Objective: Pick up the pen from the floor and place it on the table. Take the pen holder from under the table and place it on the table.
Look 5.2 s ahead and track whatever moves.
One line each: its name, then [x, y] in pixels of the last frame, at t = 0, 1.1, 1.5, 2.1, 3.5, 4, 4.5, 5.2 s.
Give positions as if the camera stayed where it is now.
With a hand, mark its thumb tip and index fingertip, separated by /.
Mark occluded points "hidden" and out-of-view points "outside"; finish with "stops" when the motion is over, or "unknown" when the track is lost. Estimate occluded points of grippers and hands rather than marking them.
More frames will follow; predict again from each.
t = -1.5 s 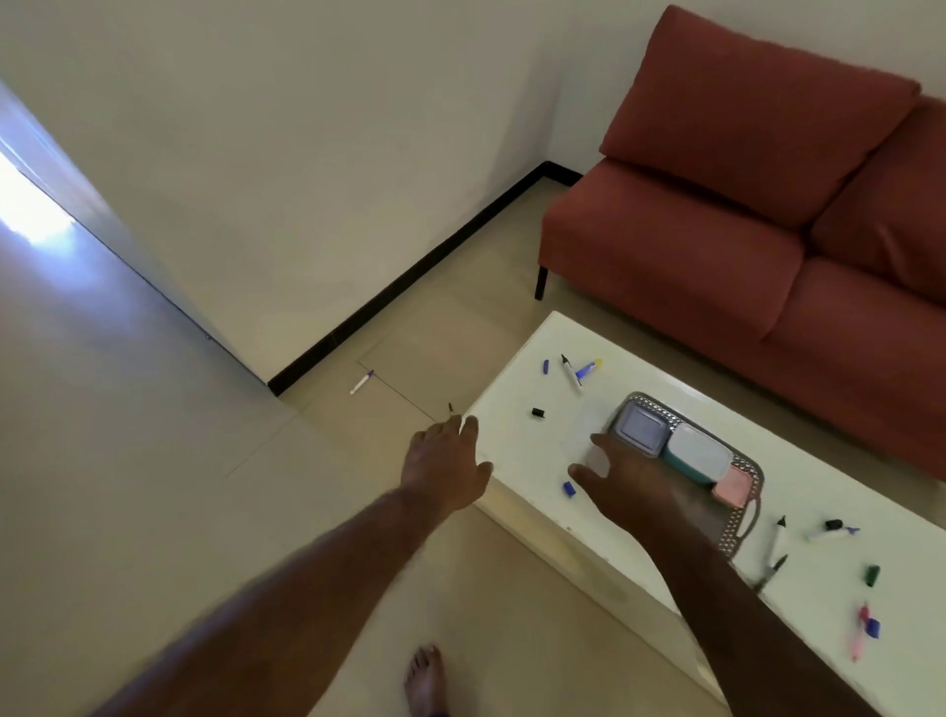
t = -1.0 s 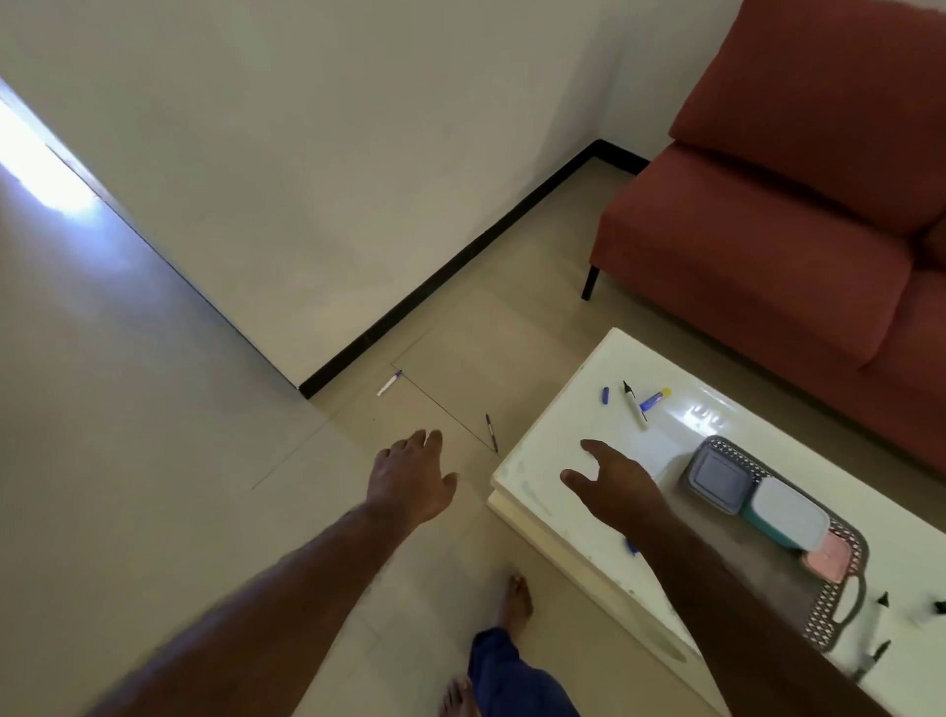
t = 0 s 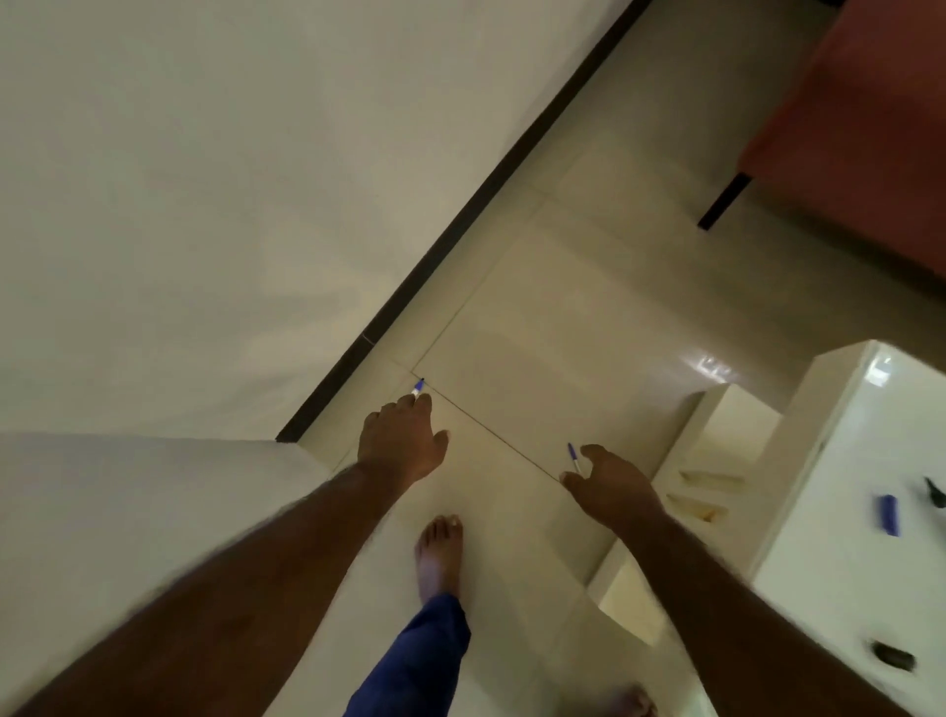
blue ballpoint pen: [575, 461] [574, 459] [573, 453] [924, 484] outside stops
white marker with blue tip: [417, 390] [409, 395] [449, 399] [737, 433] outside stops
left hand: [448, 432]/[423, 399] [412, 414]/[402, 400] [457, 416]/[447, 408] [778, 479]/[767, 466] outside outside unknown
right hand: [559, 473]/[582, 451] [575, 464]/[583, 465] [572, 452]/[581, 451] [919, 494]/[924, 494] outside outside unknown

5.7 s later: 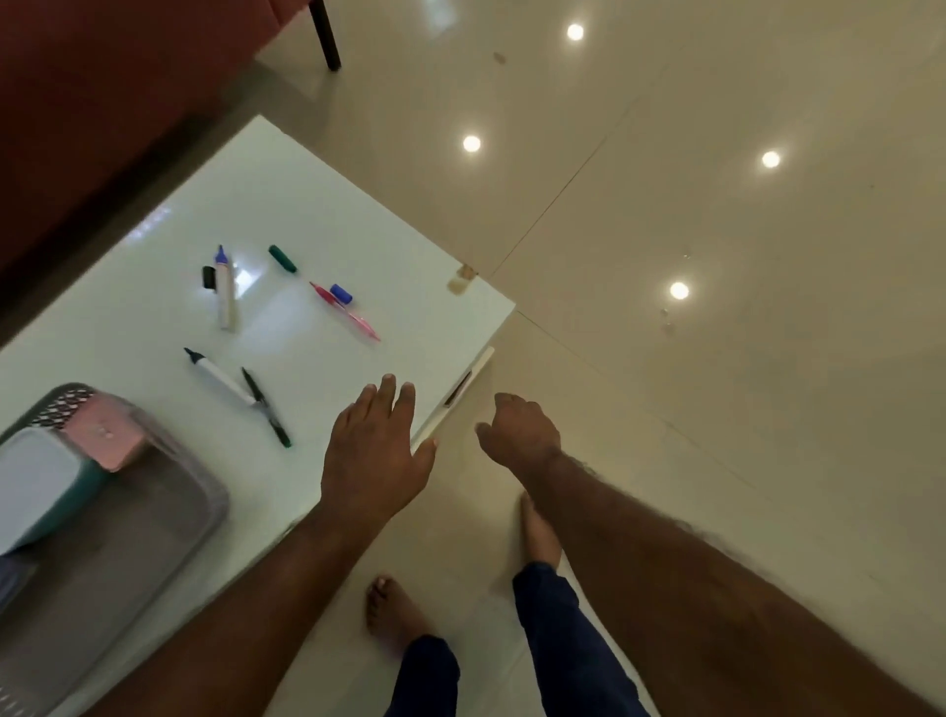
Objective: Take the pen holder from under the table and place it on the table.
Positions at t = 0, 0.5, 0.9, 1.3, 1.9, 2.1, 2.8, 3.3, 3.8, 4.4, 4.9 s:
pink compartment pen holder: [460, 387] [458, 388] [470, 386] [535, 396] [456, 353] [242, 390] outside outside outside [70, 642] [76, 613]
grey basket tray with boxes: [81, 540] [81, 540] [81, 540] [81, 540] [81, 540] [81, 540] [81, 540] [25, 540] outside outside outside
left hand: [435, 434]/[406, 378] [467, 398]/[439, 356] [468, 403]/[439, 356] [486, 408]/[458, 355] [318, 396]/[264, 347] [98, 442]/[98, 405] outside outside outside [28, 699]/[69, 699] [22, 675]/[64, 673]
right hand: [481, 424]/[498, 410] [450, 386]/[461, 391] [461, 386]/[464, 394] [540, 426]/[537, 430] [518, 377]/[513, 384] [346, 364]/[354, 400] [156, 554]/[196, 581] [101, 598]/[129, 586] [33, 527]/[46, 525] [53, 518]/[61, 521] [83, 579]/[108, 549]

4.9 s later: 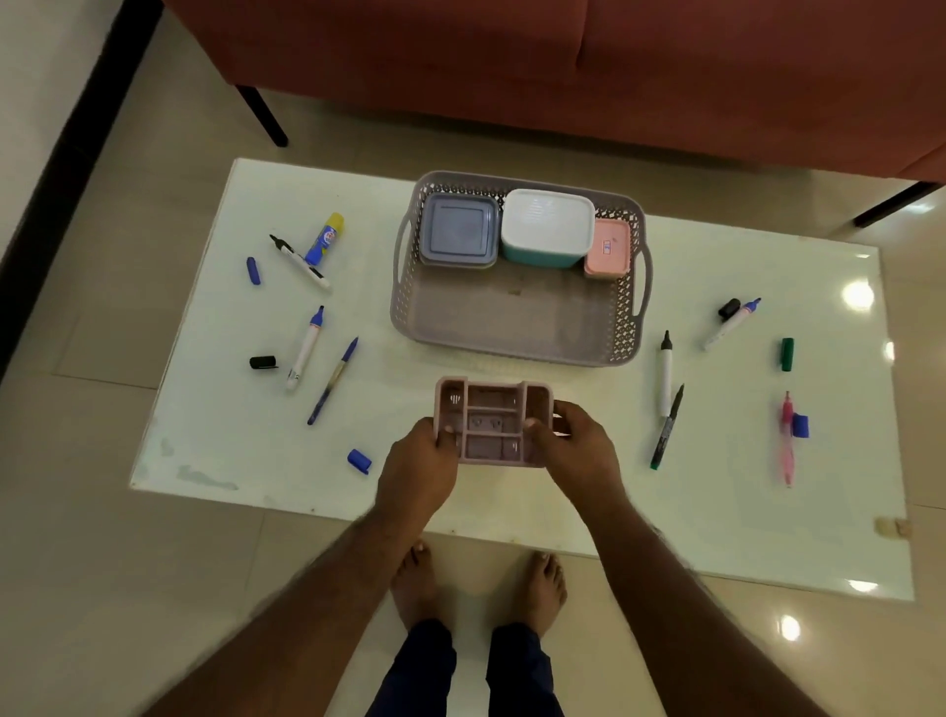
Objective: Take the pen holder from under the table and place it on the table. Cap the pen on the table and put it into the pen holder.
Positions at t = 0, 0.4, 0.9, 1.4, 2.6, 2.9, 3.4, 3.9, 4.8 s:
blue ballpoint pen: [333, 381] [333, 381] [333, 381] [333, 381] [326, 353] [351, 336] [403, 356] [435, 352] [488, 375]
pink compartment pen holder: [494, 421] [495, 414] [474, 413] stops
slim blue pen cap: [253, 271] [253, 271] [253, 271] [253, 271] [262, 271] [308, 297] [389, 332] [424, 338] [489, 362]
left hand: [450, 422]/[446, 439] [454, 421]/[447, 431] [324, 409]/[312, 413] [244, 349]/[233, 340] [261, 270]/[248, 250] [297, 282]/[301, 277] [376, 314]/[376, 305] [417, 327]/[420, 311] [363, 433]/[343, 426]
right hand: [533, 419]/[541, 409] [541, 421]/[545, 409] [399, 393]/[408, 373] [291, 399]/[306, 368] [326, 368]/[329, 345] [355, 346]/[354, 341] [401, 359]/[404, 355] [435, 352]/[431, 367] [478, 376]/[482, 365]

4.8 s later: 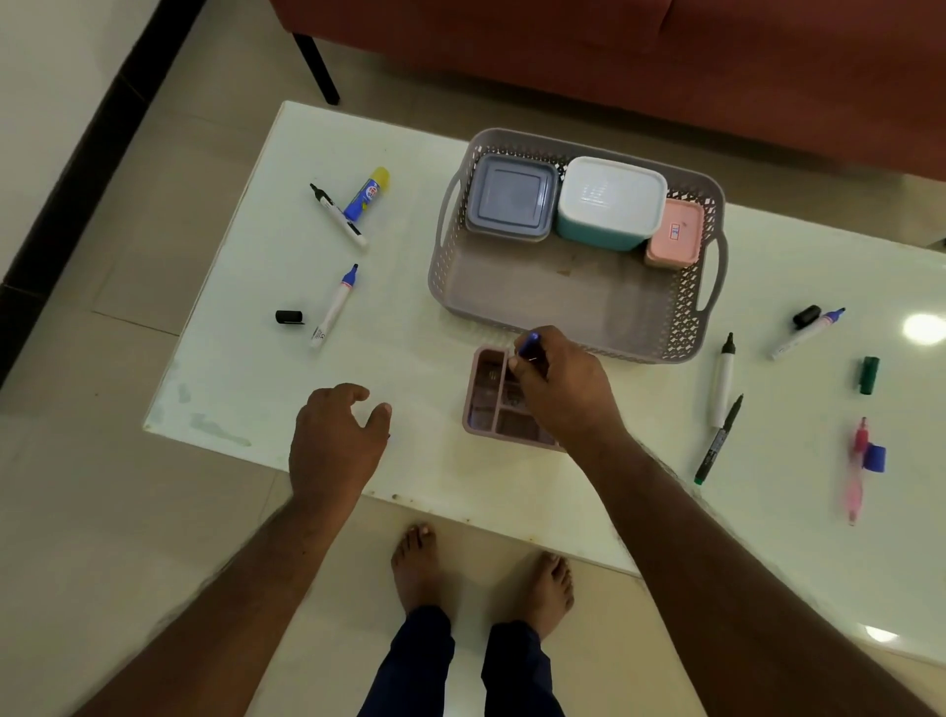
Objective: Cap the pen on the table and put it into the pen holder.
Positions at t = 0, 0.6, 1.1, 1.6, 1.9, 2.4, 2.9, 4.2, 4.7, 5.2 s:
blue ballpoint pen: [528, 356] [511, 349] [522, 352] [461, 340] [461, 347] [468, 366] [387, 354] stops
white marker with blue tip: [334, 305] [334, 305] [334, 305] [334, 305] [334, 305] [334, 305] [334, 305] [373, 298] [421, 313] [466, 295]
slim blue pen cap: [531, 342] [525, 324] [558, 337] [490, 319] [500, 322] [520, 351] [530, 343] stops
blue marker cap: [376, 430] [372, 426] [379, 421] [382, 418] [384, 414] [378, 414] [358, 365] [428, 253] [443, 280] [488, 267]
left hand: [384, 403]/[364, 393] [387, 420]/[363, 405] [386, 422]/[367, 399] [390, 417]/[370, 393] [391, 413]/[370, 388] [383, 413]/[362, 388] [365, 369]/[340, 348] [376, 297]/[371, 292] [428, 314]/[418, 302] [471, 297]/[467, 285]
right hand: [517, 355]/[522, 344] [497, 357]/[538, 300] [518, 338]/[573, 290] [487, 326]/[489, 296] [491, 345]/[524, 290] [527, 325]/[554, 294] [379, 350]/[382, 315] [430, 248]/[437, 241] [451, 271]/[454, 258] [489, 262]/[491, 249]

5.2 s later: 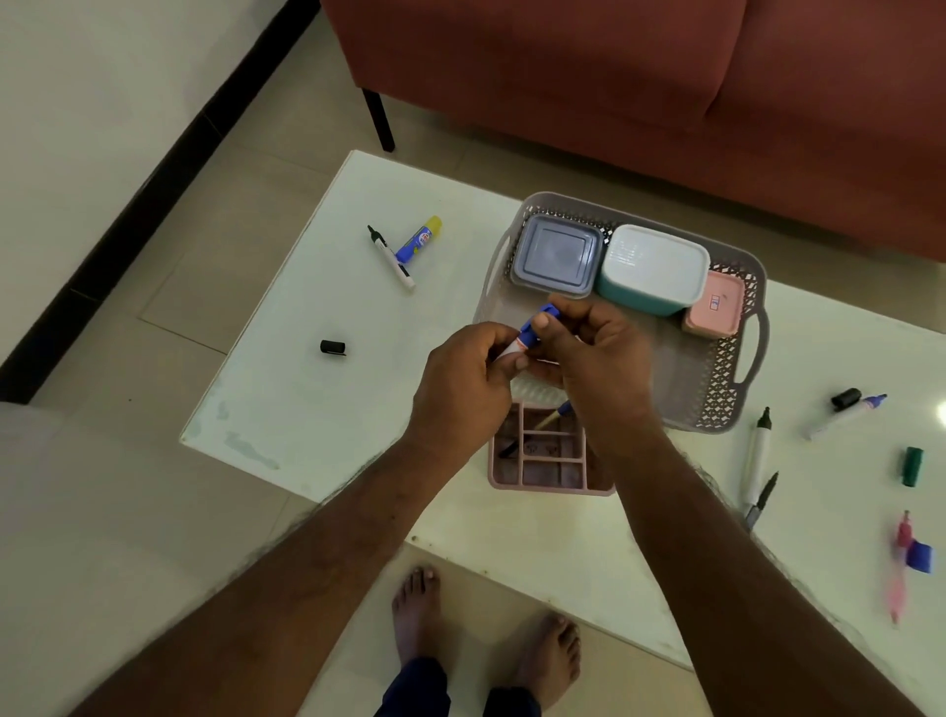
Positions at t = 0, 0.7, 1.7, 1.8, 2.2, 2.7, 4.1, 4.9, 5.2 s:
blue ballpoint pen: [545, 423] [545, 423] [527, 411] [533, 418] [534, 406] stops
white marker with blue tip: [513, 347] [501, 372] [490, 414] stops
slim blue pen cap: [565, 408] [565, 408] [514, 397] stops
blue marker cap: [538, 324] [495, 320] [486, 397] stops
white marker with black tip: [392, 257] [392, 257] [392, 257] [392, 257] [392, 257] [392, 257] [395, 289] [518, 340] [531, 348]
black marker cap: [333, 347] [333, 347] [333, 347] [333, 347] [333, 347] [333, 347] [326, 336] [467, 317] [480, 322]
left hand: [519, 351]/[515, 338] [506, 352]/[490, 341] [506, 412]/[481, 390] [506, 416]/[478, 390] [482, 433]/[455, 389] [337, 344]/[323, 324] [327, 347]/[324, 325] [452, 318]/[474, 296] [468, 321]/[493, 302]
right hand: [541, 320]/[543, 308] [588, 382]/[617, 370] [535, 397]/[533, 358] [535, 396]/[540, 351] [562, 397]/[568, 367] [433, 301]/[439, 289] [400, 302]/[403, 310] [530, 339]/[539, 359] [542, 347]/[546, 364]

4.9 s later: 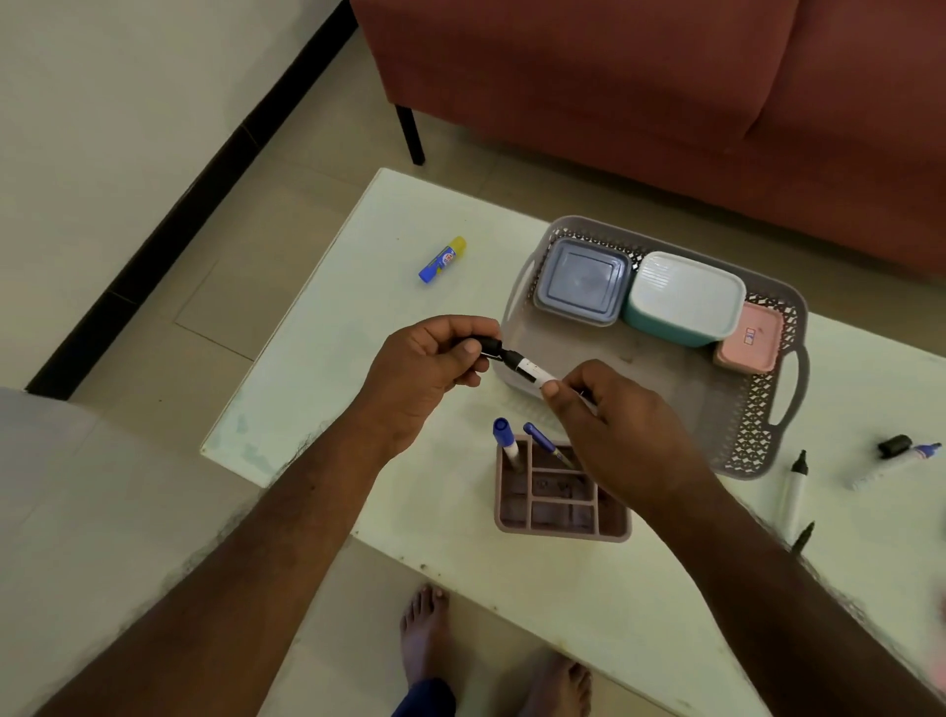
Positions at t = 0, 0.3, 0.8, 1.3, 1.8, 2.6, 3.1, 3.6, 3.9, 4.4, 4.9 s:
blue ballpoint pen: [553, 449] [553, 449] [553, 449] [553, 449] [553, 449] [537, 434] [547, 417] [531, 426] stops
slim blue pen cap: [537, 435] [537, 435] [537, 435] [537, 435] [537, 435] [528, 423] [555, 394] [526, 407] stops
white marker with black tip: [538, 374] [551, 383] [558, 375] [552, 433] [500, 455] [506, 460] stops
black marker cap: [486, 347] [499, 354] [529, 342] [566, 382] [487, 440] [491, 447] stops
blue and yellow glue stick: [442, 260] [442, 260] [442, 260] [442, 260] [442, 260] [442, 260] [442, 260] [442, 260] [442, 257] [451, 247] [562, 328]
left hand: [471, 349]/[494, 327] [486, 353]/[513, 335] [513, 332]/[532, 307] [560, 383]/[576, 351] [530, 457]/[517, 405] [438, 398]/[434, 378] [425, 348]/[409, 336] [423, 302]/[402, 286] [438, 275]/[421, 255] [449, 270]/[438, 263] [547, 361]/[542, 335]
right hand: [550, 378]/[558, 397] [562, 387]/[566, 403] [560, 385]/[557, 396] [541, 435]/[556, 445] [506, 470]/[505, 466] [541, 430]/[541, 392] [550, 401]/[548, 385] [539, 427]/[546, 371] [557, 370]/[563, 346] [527, 316]/[534, 308] [553, 314]/[574, 297]

